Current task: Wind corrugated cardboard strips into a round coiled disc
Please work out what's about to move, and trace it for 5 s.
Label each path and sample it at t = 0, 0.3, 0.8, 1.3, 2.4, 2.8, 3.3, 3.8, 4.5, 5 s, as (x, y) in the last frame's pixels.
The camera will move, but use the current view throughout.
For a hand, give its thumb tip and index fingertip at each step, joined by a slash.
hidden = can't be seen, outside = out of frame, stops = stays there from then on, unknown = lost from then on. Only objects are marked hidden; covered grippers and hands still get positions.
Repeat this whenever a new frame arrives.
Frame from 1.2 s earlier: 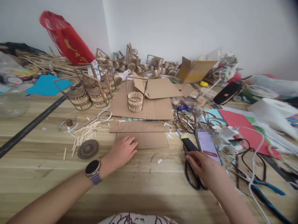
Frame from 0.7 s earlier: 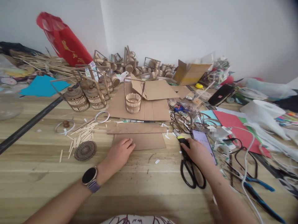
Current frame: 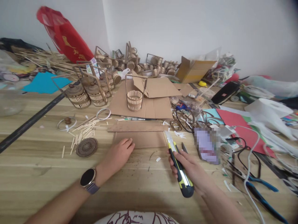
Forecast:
yellow and black utility knife: (179, 167) (177, 171) (177, 173) (153, 142) (144, 143) hidden hidden hidden (145, 144) (146, 143)
left hand: (128, 149)/(134, 144) (129, 149)/(134, 145) (123, 147)/(133, 145) (131, 132)/(134, 126) (137, 133)/(137, 123) (137, 133)/(137, 123) unknown
right hand: (171, 151)/(169, 154) (169, 161)/(165, 154) (169, 168)/(165, 159) (152, 143)/(152, 143) (144, 144)/(145, 144) (145, 141)/(144, 144) (148, 142)/(144, 143) (149, 142)/(146, 143) (149, 142)/(149, 143) (150, 142)/(149, 143)

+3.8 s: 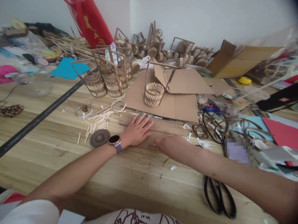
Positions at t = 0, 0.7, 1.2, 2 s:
yellow and black utility knife: hidden (159, 147) (161, 146) (166, 147)
right hand: (164, 145)/(160, 146) (164, 146)/(163, 146) (166, 146)/(165, 147) (175, 147)/(170, 148)

